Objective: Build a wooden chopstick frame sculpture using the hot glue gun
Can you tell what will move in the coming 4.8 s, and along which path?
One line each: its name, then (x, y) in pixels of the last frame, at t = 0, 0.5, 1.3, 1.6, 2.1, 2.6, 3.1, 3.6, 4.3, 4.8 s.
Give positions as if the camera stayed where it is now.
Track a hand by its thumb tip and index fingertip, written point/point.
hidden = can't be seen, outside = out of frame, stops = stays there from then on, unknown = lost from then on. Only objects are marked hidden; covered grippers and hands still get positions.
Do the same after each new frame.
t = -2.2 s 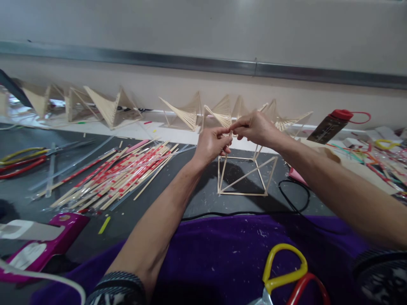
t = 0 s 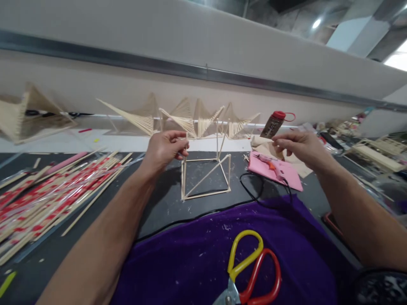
pink hot glue gun: (272, 166) (272, 165) (281, 149) (284, 140) (246, 129) (223, 127) (222, 129) stops
right hand: (276, 142)/(271, 142) (274, 168)/(278, 171) (284, 159)/(279, 154) (283, 156)/(282, 149) (243, 143)/(239, 145) (221, 136)/(218, 143) (218, 139)/(218, 146) stops

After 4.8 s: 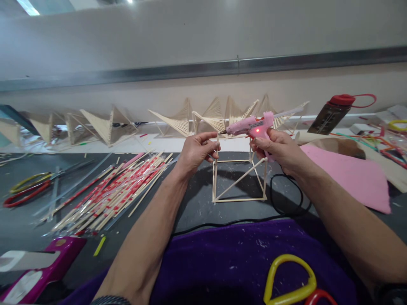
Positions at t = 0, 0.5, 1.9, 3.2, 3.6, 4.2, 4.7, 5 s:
pink hot glue gun: (257, 127) (257, 127) (256, 127) (326, 116) (362, 129) (335, 170) stops
right hand: (253, 139)/(254, 143) (252, 140)/(254, 144) (251, 141)/(260, 149) (331, 133)/(314, 126) (353, 164)/(343, 139) (333, 168)/(335, 167) (245, 152)/(239, 151) (229, 146)/(223, 139)

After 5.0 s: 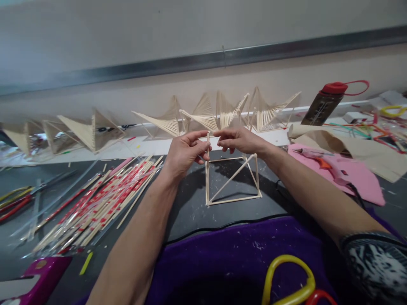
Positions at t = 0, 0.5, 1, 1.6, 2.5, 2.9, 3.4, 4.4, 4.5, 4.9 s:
right hand: (219, 146)/(212, 139) (210, 143)/(207, 149) stops

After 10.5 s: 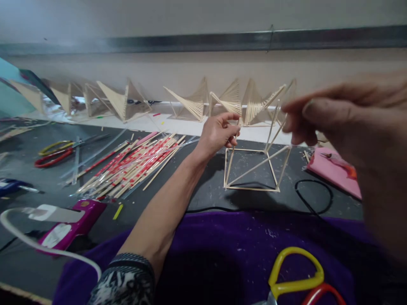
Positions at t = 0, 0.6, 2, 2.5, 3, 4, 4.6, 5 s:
left hand: (241, 130)/(242, 118) (239, 131)/(243, 118) (240, 129)/(241, 118) (242, 127)/(240, 117) (240, 127)/(239, 118) (227, 162)/(227, 163) (228, 165)/(222, 169) (228, 167)/(221, 171)
right hand: (302, 108)/(287, 105) (241, 197)/(227, 189) (233, 198)/(226, 195) (233, 199)/(227, 196) (234, 200)/(228, 197) (293, 181)/(277, 178) (276, 163)/(279, 167) (268, 167)/(276, 172)

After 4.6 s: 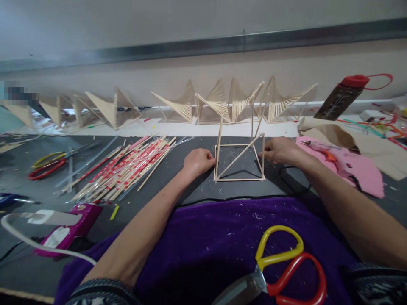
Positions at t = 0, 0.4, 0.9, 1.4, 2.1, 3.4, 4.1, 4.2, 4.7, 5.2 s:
left hand: (217, 161)/(212, 165) (217, 163)/(211, 168) (217, 162)/(212, 170) (216, 184)/(219, 175) (214, 184)/(217, 179) stops

